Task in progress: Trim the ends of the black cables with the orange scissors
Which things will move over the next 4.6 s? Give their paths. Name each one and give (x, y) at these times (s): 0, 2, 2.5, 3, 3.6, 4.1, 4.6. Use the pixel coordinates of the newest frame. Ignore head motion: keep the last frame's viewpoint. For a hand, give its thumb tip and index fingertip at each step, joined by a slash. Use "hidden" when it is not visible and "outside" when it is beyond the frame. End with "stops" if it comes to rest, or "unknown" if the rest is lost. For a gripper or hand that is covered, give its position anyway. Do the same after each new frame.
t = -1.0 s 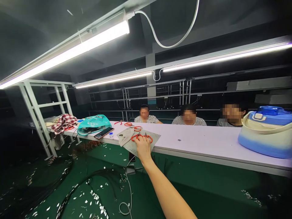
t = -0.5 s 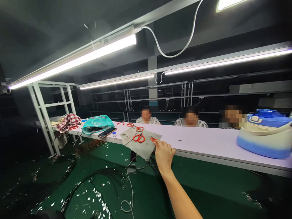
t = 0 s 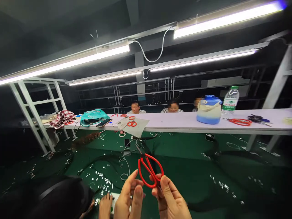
orange-handled scissors: (132, 124) (132, 123) (143, 149) hidden hidden hidden hidden
red-orange-handled scissors: (149, 167) (142, 123) (142, 123) (142, 123) (142, 123) hidden hidden
right hand: (162, 177)/(157, 176) (132, 125)/(134, 125) (145, 171)/(141, 163) unknown

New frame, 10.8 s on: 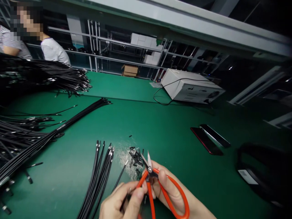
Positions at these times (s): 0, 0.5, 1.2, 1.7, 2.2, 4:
orange-handled scissors: (157, 184) (153, 186) (150, 192) (157, 175) (155, 182) (146, 188)
black cable: hidden hidden (118, 196) (126, 191) (135, 189) (132, 184)
right hand: (160, 168)/(144, 174) (145, 197)/(141, 205) (145, 207)/(143, 216) (142, 180)/(144, 171) (139, 183)/(147, 178) (141, 184)/(143, 191)

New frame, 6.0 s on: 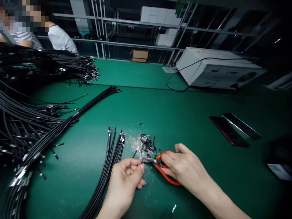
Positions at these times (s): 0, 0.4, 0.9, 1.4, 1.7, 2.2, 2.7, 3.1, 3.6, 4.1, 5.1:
orange-handled scissors: (163, 165) (169, 160) (165, 164) (162, 167) (162, 167) (161, 168) (163, 169) (167, 165) (169, 165) (171, 166) (160, 166)
black cable: (141, 162) (144, 166) (148, 167) (145, 163) (141, 159) (141, 161) (142, 162) (148, 166) (150, 169) (157, 176) (139, 159)
left hand: (147, 163)/(143, 164) (151, 169)/(144, 164) (149, 169)/(149, 174) (147, 165)/(146, 170) (145, 160)/(143, 166) (145, 160)/(143, 166) (146, 163)/(145, 167) (153, 170)/(145, 167) (151, 170)/(151, 175) (157, 177)/(157, 184) (141, 162)/(142, 165)
right hand: (159, 161)/(167, 166) (154, 156)/(161, 164) (149, 162)/(153, 167) (158, 165)/(159, 165) (155, 166)/(165, 165) (156, 164)/(166, 168) (158, 165)/(169, 171) (152, 163)/(152, 165) (153, 166)/(151, 169) (157, 170)/(157, 172) (157, 163)/(165, 168)

